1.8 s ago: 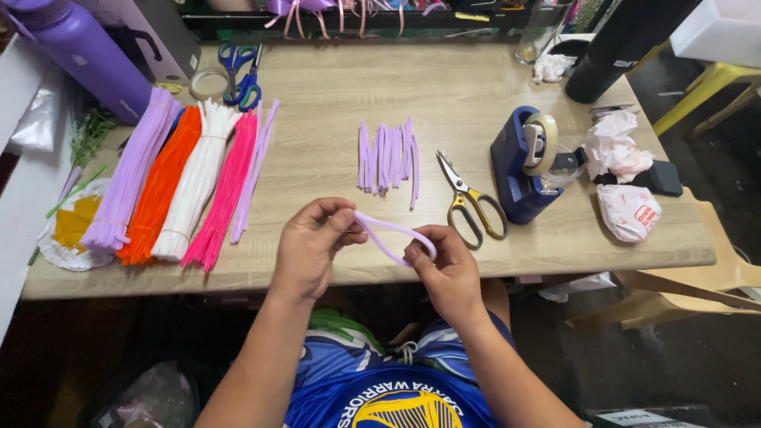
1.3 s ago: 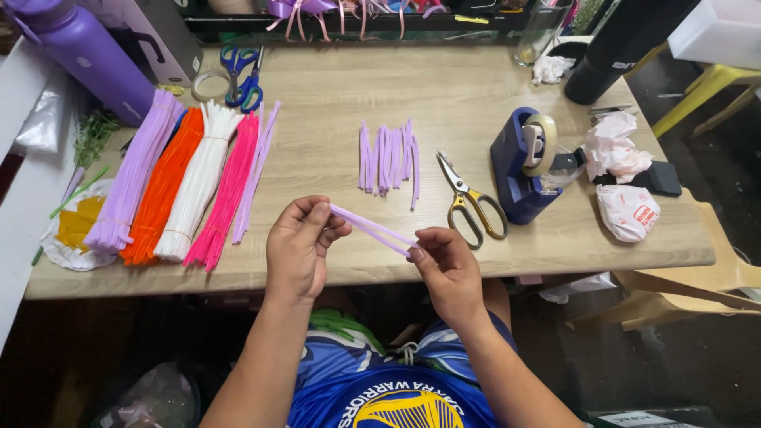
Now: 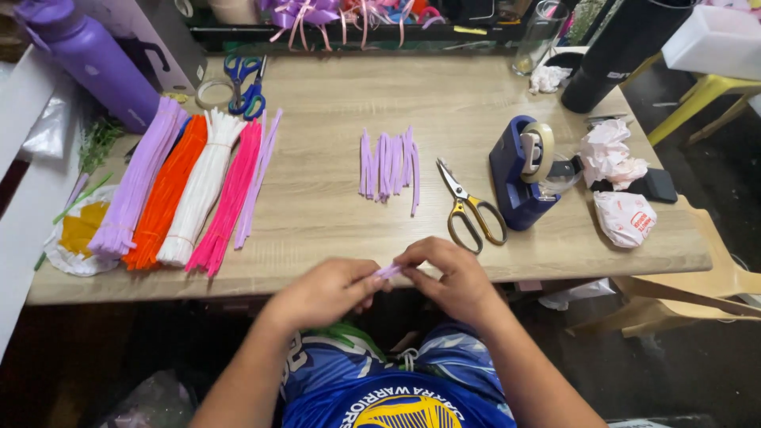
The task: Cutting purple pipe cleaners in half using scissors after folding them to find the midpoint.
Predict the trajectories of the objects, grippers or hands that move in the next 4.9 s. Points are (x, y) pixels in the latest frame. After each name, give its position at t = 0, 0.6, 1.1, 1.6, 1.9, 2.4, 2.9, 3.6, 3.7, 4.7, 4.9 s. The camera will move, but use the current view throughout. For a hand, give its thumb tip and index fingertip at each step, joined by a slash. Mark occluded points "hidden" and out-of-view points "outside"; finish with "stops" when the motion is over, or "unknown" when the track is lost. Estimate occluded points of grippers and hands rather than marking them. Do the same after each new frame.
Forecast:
yellow-handled scissors: (465, 203) (465, 206) (403, 288) (391, 291) (388, 280) (429, 259) (469, 208) (463, 195) (464, 196) (463, 208) (463, 208)
purple pipe cleaner: (385, 272) (360, 265) (355, 237) (361, 241) (369, 248) (357, 230) hidden hidden hidden hidden hidden
purple pipe cleaner: hidden hidden hidden hidden hidden hidden hidden hidden hidden (381, 253) (390, 240)
left hand: (379, 276)/(382, 292) (349, 253)/(380, 265) (344, 226)/(368, 243) (352, 236)/(369, 254) (357, 247)/(370, 266) (347, 232)/(358, 248) (360, 132)/(370, 142) (254, 209)/(241, 198) (253, 205)/(241, 198) (370, 275)/(377, 285) (362, 284)/(373, 291)
right hand: (402, 269)/(400, 261) (464, 229)/(479, 222) (430, 314)/(399, 307) (402, 315)/(388, 317) (397, 303)/(376, 296) (423, 275)/(413, 304) (452, 219)/(453, 229) (447, 206)/(457, 219) (455, 208)/(467, 215) (388, 250)/(383, 256) (406, 248)/(400, 233)

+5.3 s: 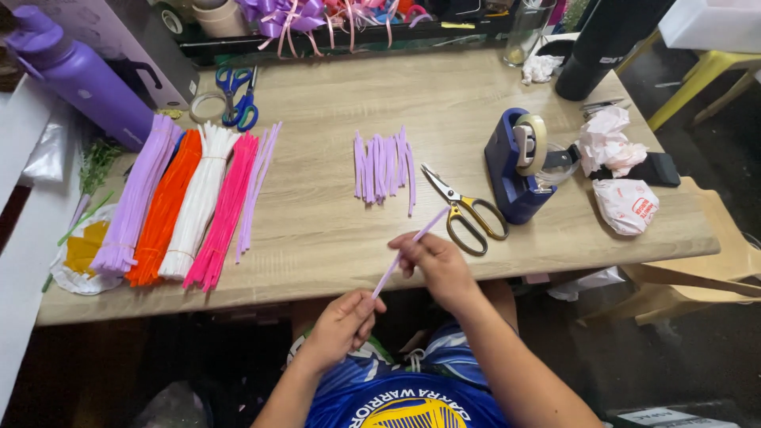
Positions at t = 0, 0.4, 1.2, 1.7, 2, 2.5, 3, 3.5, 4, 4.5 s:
purple pipe cleaner: (404, 253) (404, 257) (369, 255) (369, 252) (386, 323) (390, 306) (377, 253) (366, 245) (366, 241) (364, 269)
left hand: (372, 300)/(382, 311) (343, 310)/(358, 310) (294, 273)/(301, 257) (274, 260)/(286, 250) (329, 259)/(326, 243) (370, 262)/(374, 251) (336, 229)/(339, 221) (318, 224)/(321, 219) (314, 224)/(316, 220) (340, 249)/(332, 216)
right hand: (403, 243)/(392, 246) (450, 220)/(431, 219) (456, 226)/(449, 216) (454, 229)/(448, 217) (415, 250)/(418, 228) (379, 271)/(380, 261) (396, 266)/(396, 249) (407, 267)/(408, 252) (407, 264)/(410, 250) (401, 272)/(398, 263)

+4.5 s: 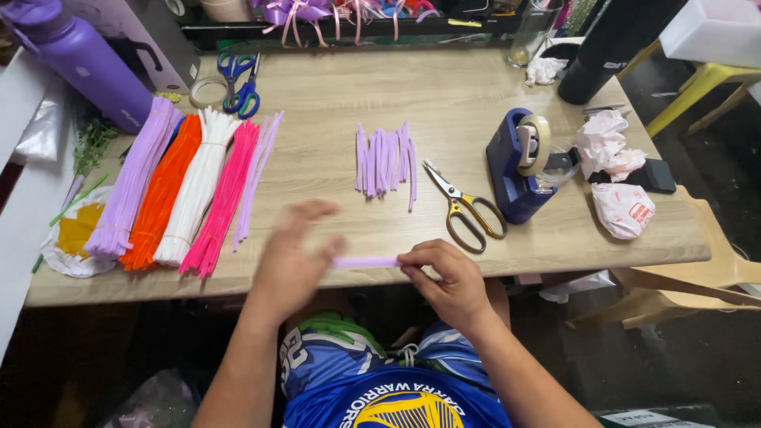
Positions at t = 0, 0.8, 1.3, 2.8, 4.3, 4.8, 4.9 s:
yellow-handled scissors: (458, 203) (455, 201) (378, 305) (466, 219) (458, 207) stops
purple pipe cleaner: (366, 262) (341, 254) (340, 247) (364, 207) hidden hidden hidden
left hand: (343, 240)/(336, 207) (330, 240)/(360, 247) (326, 237)/(354, 251) (357, 217)/(372, 232) (249, 224)/(239, 222) (231, 210)/(229, 207) (231, 203)/(232, 195)
right hand: (403, 266)/(400, 257) (460, 226)/(475, 219) (400, 325)/(376, 331) (469, 231)/(445, 235) (446, 216)/(449, 228) (469, 229)/(488, 216) (465, 224)/(486, 209)

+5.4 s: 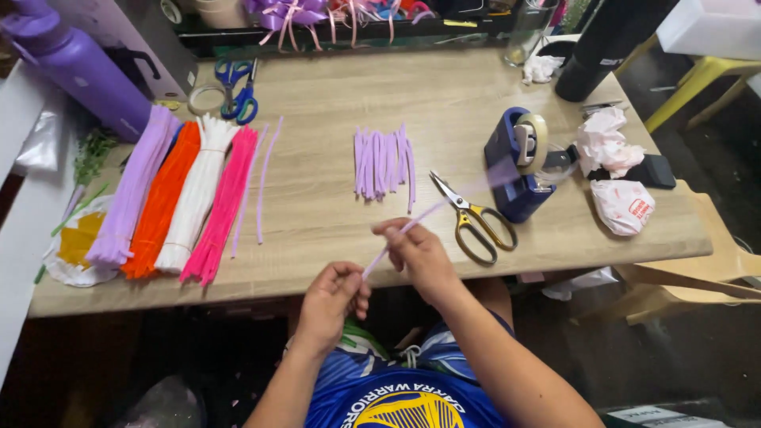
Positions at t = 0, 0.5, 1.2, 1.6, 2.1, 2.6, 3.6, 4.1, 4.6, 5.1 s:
purple pipe cleaner: (422, 216) (451, 222) (377, 239) (371, 276) (393, 308) (399, 305) (363, 240) (361, 235) (361, 264) (359, 265)
left hand: (357, 276)/(359, 270) (367, 272)/(369, 268) (291, 267)/(292, 263) (277, 249)/(268, 238) (373, 264)/(372, 248) (377, 261)/(377, 251) (316, 219)/(316, 217) (310, 223)/(310, 221) (338, 244)/(327, 215) (360, 253)/(376, 260)
right hand: (389, 228)/(378, 226) (417, 230)/(403, 242) (469, 210)/(443, 210) (446, 226)/(440, 205) (383, 276)/(387, 262) (377, 272)/(382, 264) (406, 260)/(404, 245) (405, 253)/(406, 240) (395, 269)/(392, 260) (474, 235)/(488, 215)

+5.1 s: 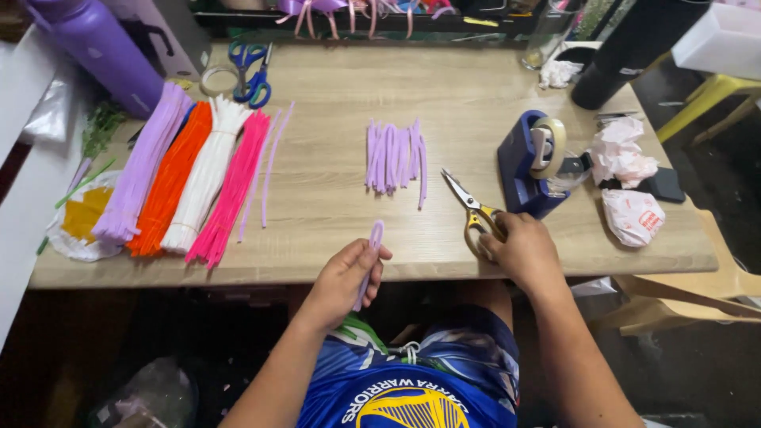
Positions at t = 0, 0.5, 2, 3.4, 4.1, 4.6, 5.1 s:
yellow-handled scissors: (477, 210) (465, 233) (399, 279) (469, 198) (476, 212) stops
purple pipe cleaner: (370, 259) (353, 248) (372, 240) hidden hidden hidden hidden
purple pipe cleaner: (270, 163) (270, 163) (270, 163) (265, 152) (288, 154) (416, 244) (415, 253)
left hand: (372, 247)/(387, 255) (343, 234)/(370, 229) (361, 246)/(376, 267) (263, 208)/(249, 201) (295, 218)/(295, 209) (388, 305)/(383, 311) (340, 288)/(341, 290)
right hand: (485, 236)/(499, 217) (455, 257)/(447, 237) (411, 298)/(383, 303) (463, 218)/(480, 213) (432, 242)/(434, 225) (406, 248)/(399, 251) (459, 222)/(454, 215)

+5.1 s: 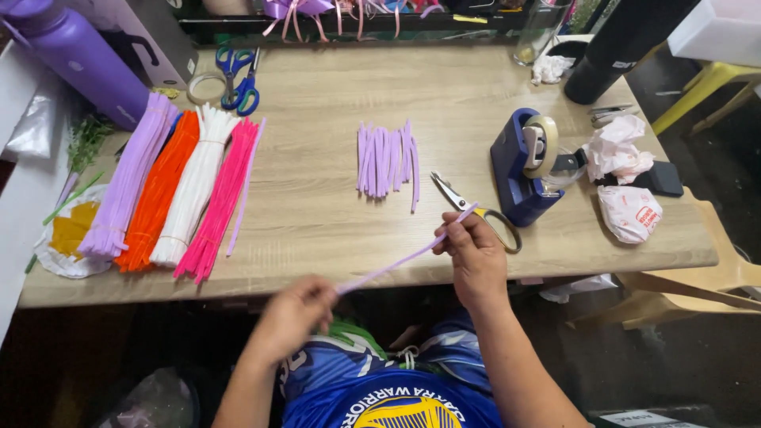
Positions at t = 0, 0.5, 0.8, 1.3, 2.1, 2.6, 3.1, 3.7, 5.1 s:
yellow-handled scissors: (465, 208) (465, 208) (465, 208) (465, 208) (465, 208) (465, 208) (465, 208) (465, 208) (385, 296)
purple pipe cleaner: (407, 258) (379, 305) (380, 292) (380, 294) (368, 244) (360, 240) (362, 242) (381, 272) (354, 255)
left hand: (334, 295)/(335, 297) (361, 239)/(362, 225) (375, 248)/(378, 229) (374, 244)/(378, 232) (332, 210)/(333, 206) (321, 209)/(323, 207) (316, 221)/(318, 218) (379, 279)/(383, 298) (349, 253)/(369, 272)
right hand: (452, 225)/(447, 218) (403, 256)/(406, 236) (387, 260)/(388, 243) (387, 263)/(385, 249) (398, 265)/(400, 239) (399, 269)/(404, 248) (411, 257)/(412, 250) (440, 251)/(452, 223) (396, 320)/(368, 315)

